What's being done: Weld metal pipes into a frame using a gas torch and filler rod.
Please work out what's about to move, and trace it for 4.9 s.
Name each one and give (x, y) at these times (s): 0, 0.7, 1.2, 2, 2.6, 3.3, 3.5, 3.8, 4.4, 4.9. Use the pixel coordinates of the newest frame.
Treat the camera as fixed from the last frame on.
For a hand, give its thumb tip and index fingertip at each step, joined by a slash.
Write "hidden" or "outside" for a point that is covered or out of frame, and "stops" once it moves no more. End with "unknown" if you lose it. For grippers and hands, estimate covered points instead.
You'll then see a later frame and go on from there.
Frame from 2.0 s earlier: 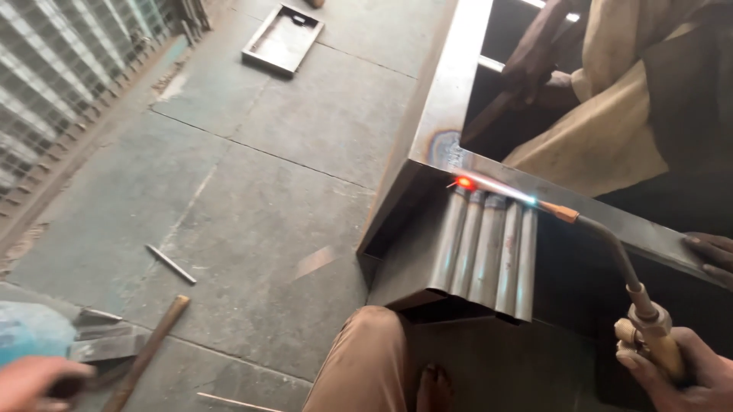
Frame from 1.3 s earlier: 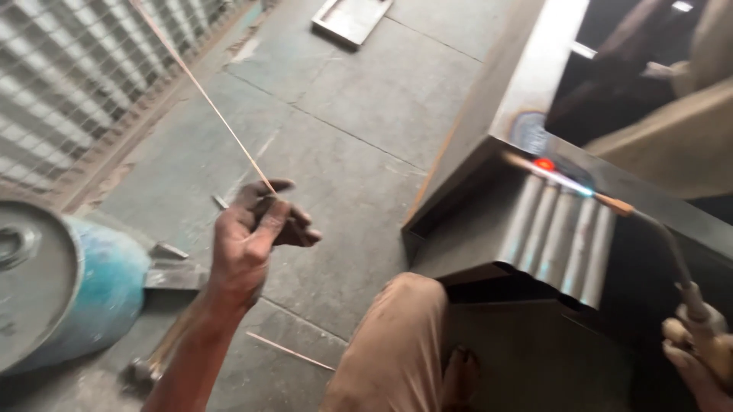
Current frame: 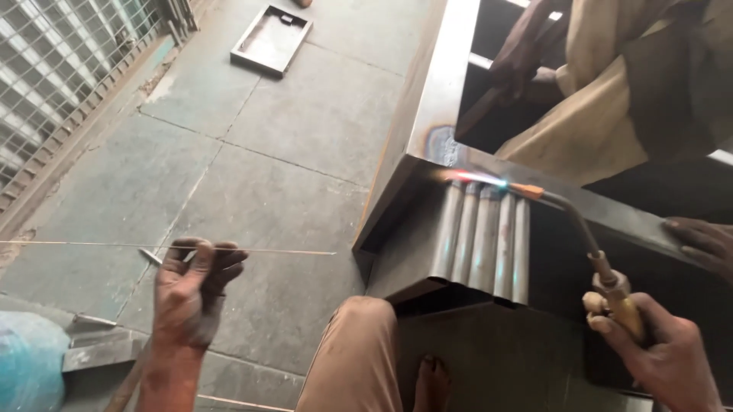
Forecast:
gas welding torch with brass handle: (604, 270) (569, 246) (562, 246) (558, 248) (564, 252) (568, 245) stops
long copper filler rod: (160, 246) (305, 222) (301, 230) (301, 236) (307, 234) (306, 237) (309, 244) (308, 252) (299, 239) (303, 224)
left hand: (199, 244)/(208, 244) (340, 205)/(326, 207) (350, 209)/(335, 214) (351, 212)/(339, 221) (353, 211)/(340, 220) (355, 214)/(343, 221) (367, 214)/(362, 219) (375, 215)/(377, 215) (364, 213)/(365, 209) (338, 209)/(343, 205)
right hand: (591, 316)/(604, 299) (565, 307)/(571, 276) (557, 306)/(562, 279) (552, 309)/(558, 279) (558, 310)/(564, 278) (559, 308)/(570, 280) (556, 304)/(571, 284) (559, 305)/(573, 281) (556, 305)/(577, 286) (559, 308)/(578, 288)

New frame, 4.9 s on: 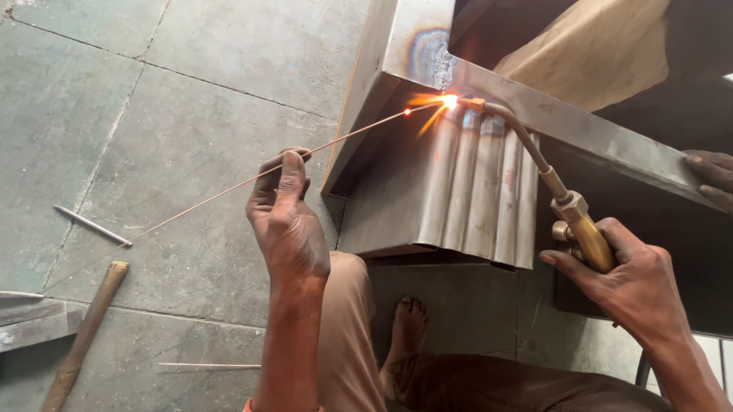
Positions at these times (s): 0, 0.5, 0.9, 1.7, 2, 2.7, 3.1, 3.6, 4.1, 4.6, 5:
left hand: (289, 161)/(296, 155) (269, 162)/(277, 161) (286, 162)/(292, 152) (296, 161)/(300, 152) (298, 162)/(304, 155) (296, 162)/(301, 154) (297, 163)/(304, 156) (302, 161)/(310, 157) (295, 160)/(302, 154) stops

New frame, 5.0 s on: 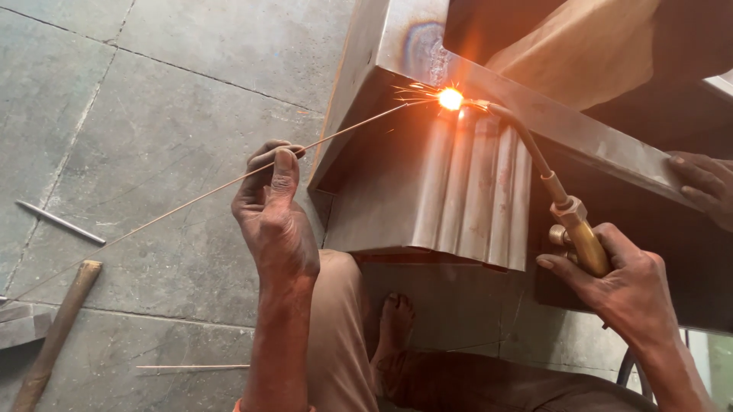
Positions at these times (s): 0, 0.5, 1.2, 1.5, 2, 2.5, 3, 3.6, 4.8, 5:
gas welding torch with brass handle: (560, 198) (560, 196) (557, 194) (558, 194) (557, 193) (556, 192) (588, 195) (715, 237) (577, 206) (572, 206)
long copper filler rod: (231, 182) (231, 184) (224, 190) (224, 190) (224, 189) (223, 191) (217, 180) (199, 167) (315, 128) (325, 125)
left hand: (284, 155)/(291, 151) (286, 158)/(295, 152) (288, 158)/(297, 152) (288, 158)/(296, 153) (288, 157)/(295, 151) (292, 160)/(296, 150) (252, 158)/(260, 149) (239, 147)/(246, 147) (422, 117)/(407, 124) (410, 112)/(394, 120)
right hand: (546, 266)/(570, 246) (545, 263)/(569, 244) (545, 263)/(566, 242) (544, 262)/(569, 242) (543, 262)/(569, 243) (546, 262)/(570, 242) (592, 255)/(620, 204) outside (573, 252)/(570, 240) (571, 252)/(569, 248)

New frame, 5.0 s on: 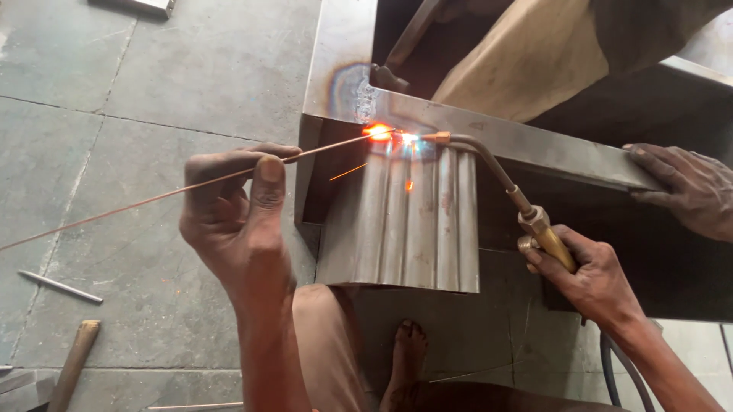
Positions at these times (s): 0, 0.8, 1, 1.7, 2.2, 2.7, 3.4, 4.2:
gas welding torch with brass handle: (526, 209) (553, 221) stops
long copper filler rod: (189, 188) (300, 199) (308, 194) (304, 194) (304, 194) (306, 195) (306, 196) (307, 203)
left hand: (280, 160)/(268, 169) (368, 171)/(353, 179) (371, 171)/(356, 177) (362, 170)/(349, 180) (366, 170)/(351, 179) (373, 170)/(359, 178) (371, 172)/(359, 180) (381, 176)/(373, 177)
right hand: (530, 257)/(530, 252) (555, 266)/(555, 254) (555, 264)/(554, 253) (552, 266)/(553, 256) (552, 265)/(549, 250) stops

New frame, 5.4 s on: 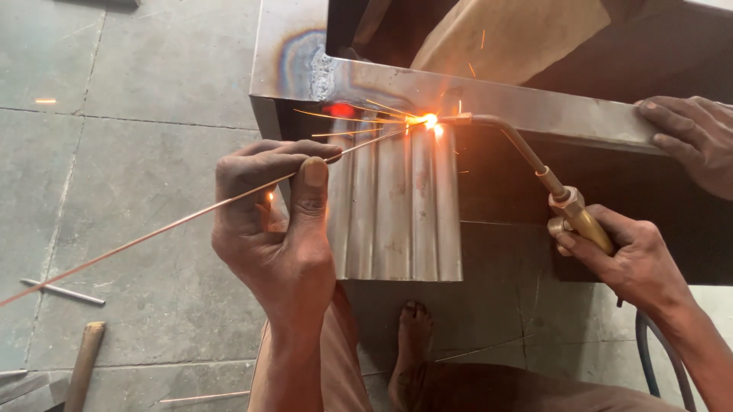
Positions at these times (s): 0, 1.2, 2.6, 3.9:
long copper filler rod: (215, 206) (207, 210) (202, 213) (202, 215)
left hand: (322, 161)/(311, 174) (322, 164)/(312, 174) (326, 164)/(316, 171) (338, 163)/(326, 176)

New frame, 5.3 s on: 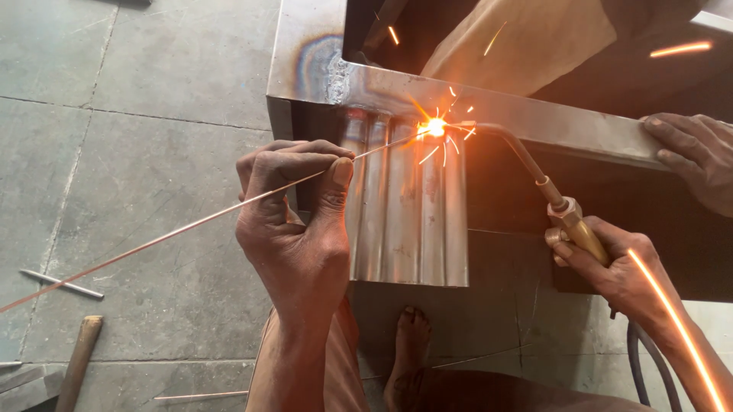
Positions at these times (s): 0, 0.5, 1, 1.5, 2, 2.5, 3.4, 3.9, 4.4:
gas welding torch with brass handle: (557, 201) (557, 201) (591, 190) (587, 211) (522, 238) (501, 235) (485, 237) stops
long copper filler rod: (222, 212) (224, 211) (234, 216) (296, 219) (355, 175) (362, 177) (361, 174) stops
left hand: (353, 164)/(340, 171) (357, 163)/(348, 173) (338, 168)/(335, 165) (400, 173)/(395, 156) (387, 164)/(378, 149) (392, 170)/(387, 150) stops
right hand: (554, 251)/(552, 225) (554, 245)/(554, 220) (576, 246)/(573, 229) (576, 252)/(578, 234) (511, 266)/(511, 256) (493, 263)/(494, 251) (473, 268)/(473, 266) (472, 267)/(469, 260) (472, 267)/(470, 258)

